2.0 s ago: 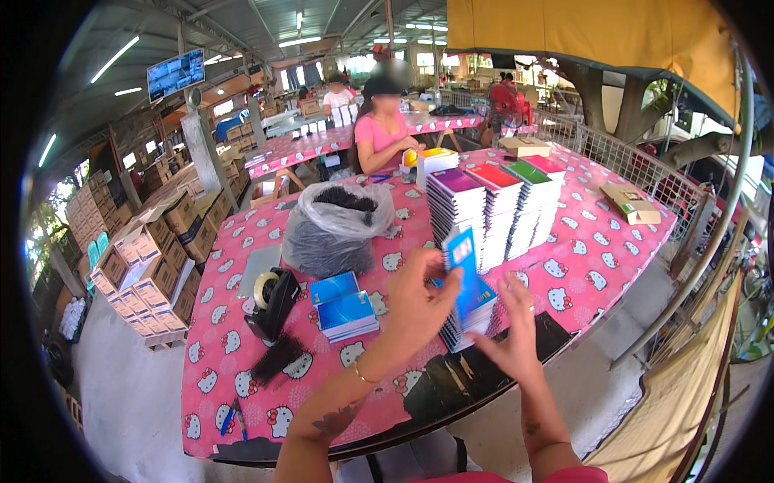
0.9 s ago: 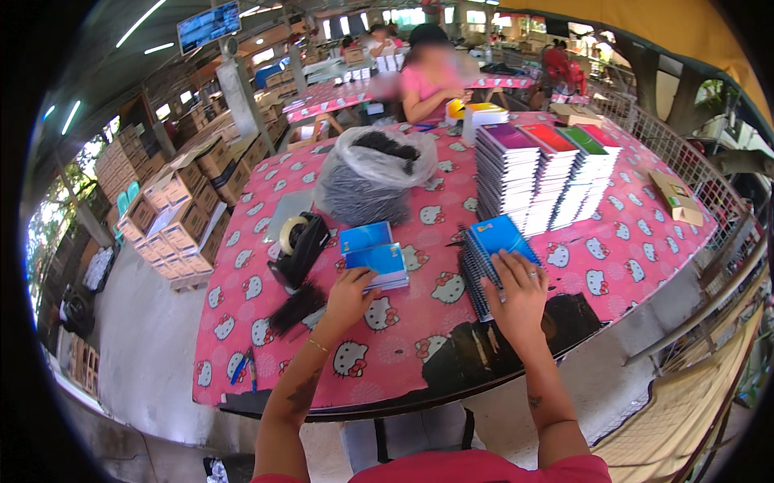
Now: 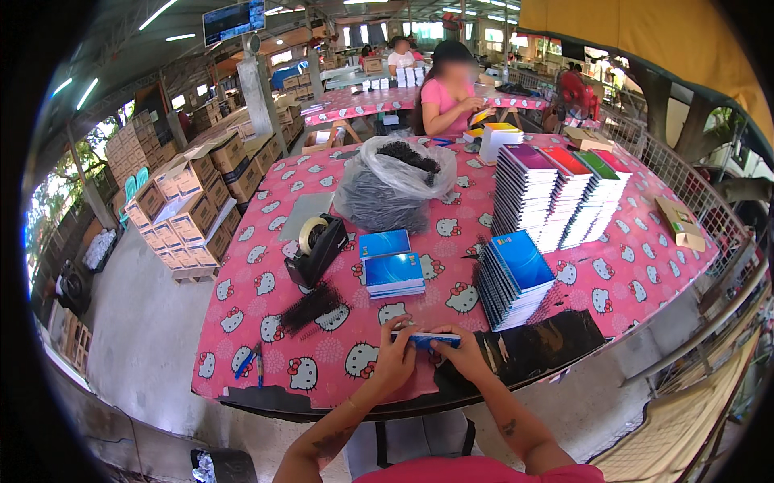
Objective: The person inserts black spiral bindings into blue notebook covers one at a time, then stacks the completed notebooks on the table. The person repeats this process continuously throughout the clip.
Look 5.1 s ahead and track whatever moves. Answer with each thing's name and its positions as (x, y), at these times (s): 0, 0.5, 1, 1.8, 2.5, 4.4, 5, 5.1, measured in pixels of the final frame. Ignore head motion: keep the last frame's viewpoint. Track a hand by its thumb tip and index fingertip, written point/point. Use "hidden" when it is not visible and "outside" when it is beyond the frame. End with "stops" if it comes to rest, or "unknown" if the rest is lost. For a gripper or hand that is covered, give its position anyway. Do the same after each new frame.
blue notebook: (432, 341) (425, 348) (421, 350) (420, 350) (422, 355) stops
black spiral binding: hidden hidden hidden (378, 345) (355, 337) (382, 341) (408, 348) (415, 352)
left hand: (413, 345)/(416, 327) (326, 315)/(324, 305) (392, 356)/(381, 332) (378, 348)/(377, 343) (401, 360)/(394, 335) (411, 385)/(395, 347) (421, 382)/(410, 353) (416, 370)/(407, 347)
right hand: (432, 346)/(435, 335) (432, 352)/(428, 341) (426, 359)/(423, 346) (430, 354)/(426, 343) (428, 358)/(425, 348) (419, 361)/(415, 351) (422, 361)/(419, 347) (421, 366)/(418, 355)

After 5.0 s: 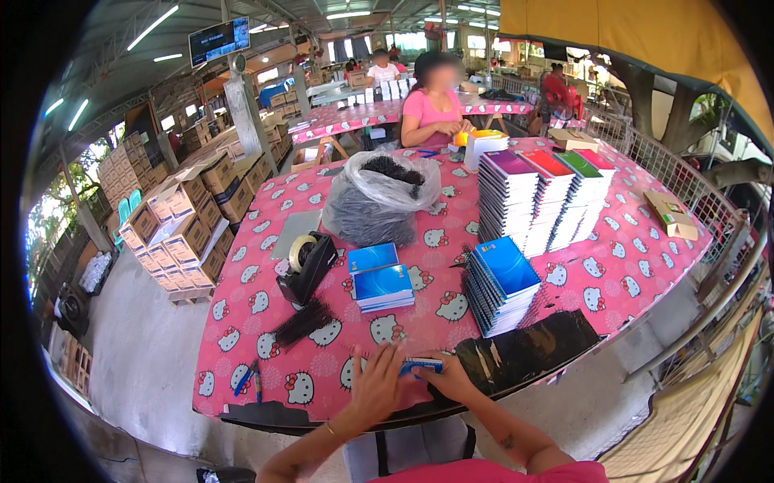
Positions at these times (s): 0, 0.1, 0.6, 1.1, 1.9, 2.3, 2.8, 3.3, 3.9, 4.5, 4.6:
blue notebook: (416, 366) (415, 369) (412, 366) (407, 362) (422, 372) (441, 310) (505, 265) stops
blue notebook: (382, 284) (382, 284) (382, 284) (382, 284) (382, 284) (382, 284) (382, 284) (384, 278) (421, 358) stops
black spiral binding: (399, 359) (407, 362) (412, 360) (406, 355) (421, 358) hidden hidden hidden hidden hidden hidden
left hand: (414, 391)/(402, 363) (409, 379)/(399, 357) (428, 389)/(405, 350) (435, 383)/(419, 347) (424, 368)/(424, 358) (429, 323)/(438, 311) (482, 285)/(494, 275) (374, 307)/(379, 294) (316, 328)/(310, 317) (319, 333)/(317, 325) (322, 333)/(318, 322)
right hand: (414, 370)/(410, 357) (414, 375)/(411, 365) (410, 376)/(406, 369) (420, 375)/(415, 367) (439, 365)/(438, 358) (481, 330)/(494, 310) (519, 297)/(536, 263) (477, 351)/(482, 332) (429, 364)/(428, 353) (424, 363)/(419, 351) (423, 364)/(418, 352)

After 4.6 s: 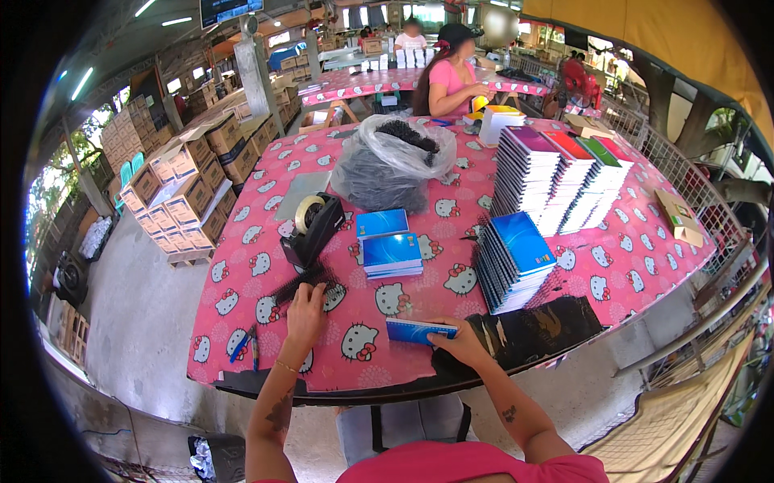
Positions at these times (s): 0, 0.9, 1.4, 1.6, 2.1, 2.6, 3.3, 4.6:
black spiral binding: hidden (370, 327) (360, 316) (386, 323) (402, 333) (405, 324) (415, 332) (419, 328)
left hand: (325, 299)/(322, 287) (378, 329)/(377, 321) (403, 352)/(394, 326) (394, 335)/(394, 320) (401, 340)/(399, 330) (414, 365)/(397, 325) (424, 358)/(407, 314) (431, 339)/(433, 327)
right hand: (428, 337)/(424, 325) (432, 341)/(426, 329) (428, 341)/(424, 327) (426, 346)/(419, 332) (425, 348)/(419, 335) (422, 342)/(417, 328) (420, 350)/(414, 335) (446, 341)/(443, 327)

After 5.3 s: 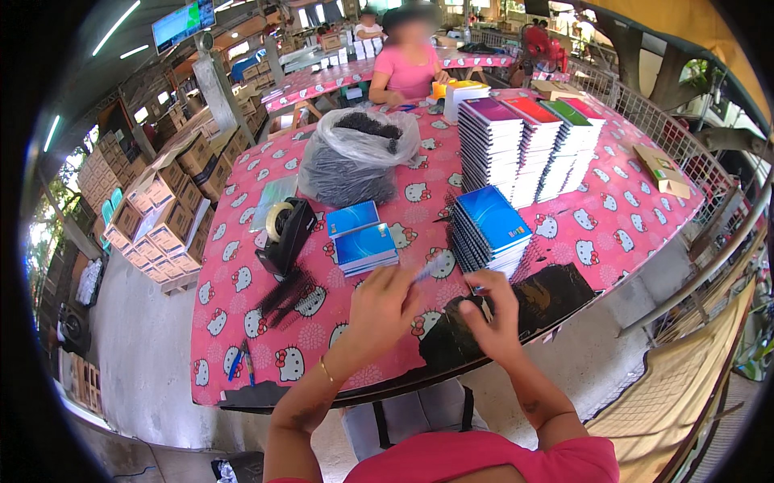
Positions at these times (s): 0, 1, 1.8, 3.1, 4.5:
blue notebook: (422, 272) (493, 212) stops
blue notebook: (364, 244) (363, 243) (410, 319) (411, 322) (411, 336)
black spiral binding: hidden hidden hidden (360, 318) (374, 326)
left hand: (423, 295)/(425, 274) (364, 266)/(366, 252) (322, 304)/(317, 298) (375, 321)/(373, 309) (384, 336)/(384, 324)
right hand: (459, 303)/(466, 277) (481, 245)/(490, 222) (419, 321)/(416, 307) (421, 325)/(414, 313) (418, 336)/(410, 324)

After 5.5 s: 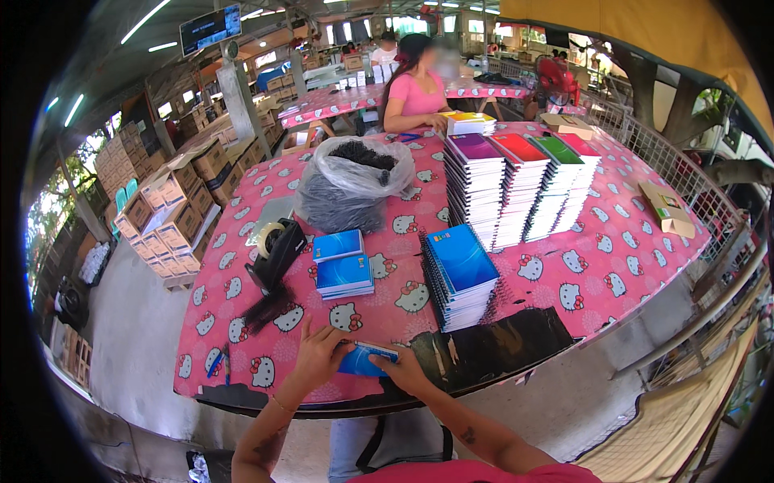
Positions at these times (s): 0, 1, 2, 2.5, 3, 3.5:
black spiral binding: (343, 341) (352, 351) (347, 353) (356, 354) (345, 347) hidden
left hand: (352, 355)/(351, 334) (357, 360)/(352, 350) (376, 378)/(361, 346) (364, 362)/(359, 346) (383, 389)/(364, 351) (364, 362)/(364, 345)

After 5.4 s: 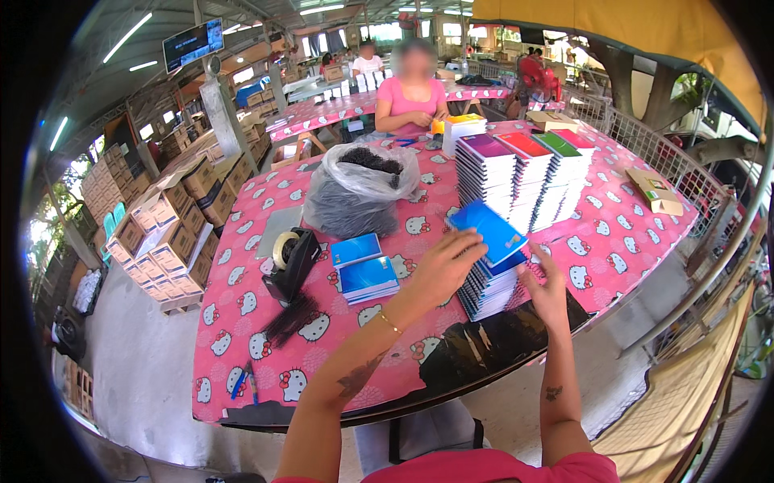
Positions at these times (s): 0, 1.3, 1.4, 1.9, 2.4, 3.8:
blue notebook: (366, 275) (408, 343) (409, 342) (402, 343) (401, 345) (398, 351)
left hand: (472, 257)/(479, 244) (392, 348)/(381, 328) (373, 345)/(362, 326) (297, 318)/(291, 309) (367, 350)/(362, 334) (362, 353)/(357, 344)
right hand: (523, 266)/(532, 245) (416, 344)/(422, 324) (414, 348)/(417, 332) (411, 346)/(411, 329) (408, 351)/(404, 339) (407, 355)/(402, 344)

